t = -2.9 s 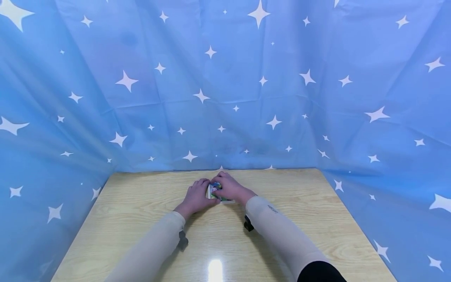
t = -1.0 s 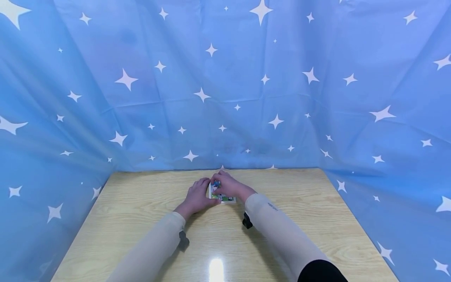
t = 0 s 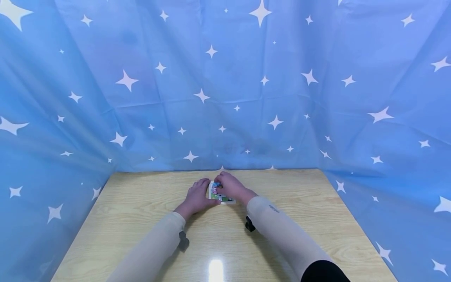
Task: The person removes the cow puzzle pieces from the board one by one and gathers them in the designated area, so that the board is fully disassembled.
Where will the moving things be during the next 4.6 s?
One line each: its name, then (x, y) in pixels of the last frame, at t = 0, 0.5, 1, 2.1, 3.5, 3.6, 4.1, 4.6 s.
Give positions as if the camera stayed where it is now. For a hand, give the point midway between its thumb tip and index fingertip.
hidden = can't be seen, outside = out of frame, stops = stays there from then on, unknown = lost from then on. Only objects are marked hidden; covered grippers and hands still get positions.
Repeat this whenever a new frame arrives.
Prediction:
blue and pink puzzle piece: (216, 184) (218, 185) (223, 185) (241, 182) stops
right hand: (220, 187) (222, 187) (228, 188) (246, 185) stops

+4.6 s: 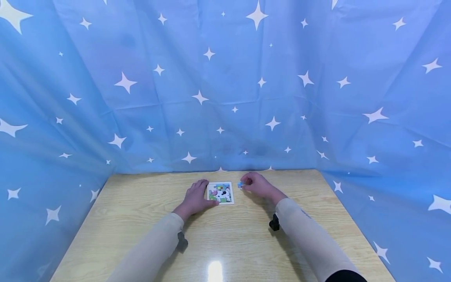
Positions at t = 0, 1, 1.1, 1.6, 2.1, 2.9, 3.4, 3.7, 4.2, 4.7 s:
right hand: (247, 185) (228, 186) (227, 186) (222, 188) (222, 190) (222, 190) (223, 189) (223, 188) stops

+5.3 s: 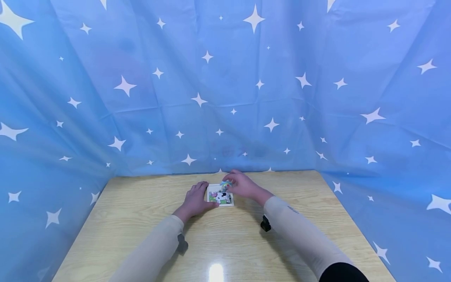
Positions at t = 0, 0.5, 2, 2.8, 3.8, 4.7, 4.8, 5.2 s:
blue and yellow puzzle piece: (225, 184) (233, 183) (250, 183) stops
right hand: (230, 186) (239, 185) (257, 184) (258, 185) (257, 187) (257, 186) (257, 186) (254, 186)

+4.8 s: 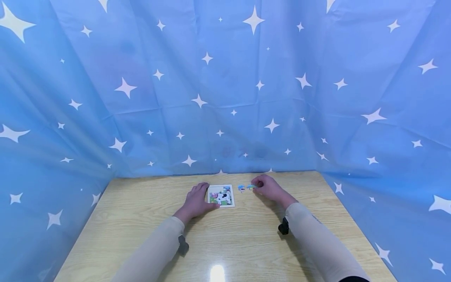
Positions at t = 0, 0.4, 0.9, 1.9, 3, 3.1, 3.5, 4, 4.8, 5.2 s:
right hand: (258, 187) (254, 187) (244, 189) (231, 191) (230, 193) (230, 193) (230, 193) (230, 190) (232, 190) (235, 188)

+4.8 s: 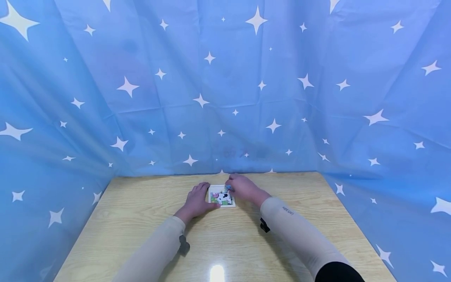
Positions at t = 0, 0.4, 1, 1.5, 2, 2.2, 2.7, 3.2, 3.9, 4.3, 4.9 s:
blue corner puzzle piece: (229, 187) (232, 185) (242, 185) (250, 184) (258, 184) (261, 184) stops
right hand: (233, 190) (236, 188) (247, 188) (255, 186) (263, 186) (266, 186) (271, 187) stops

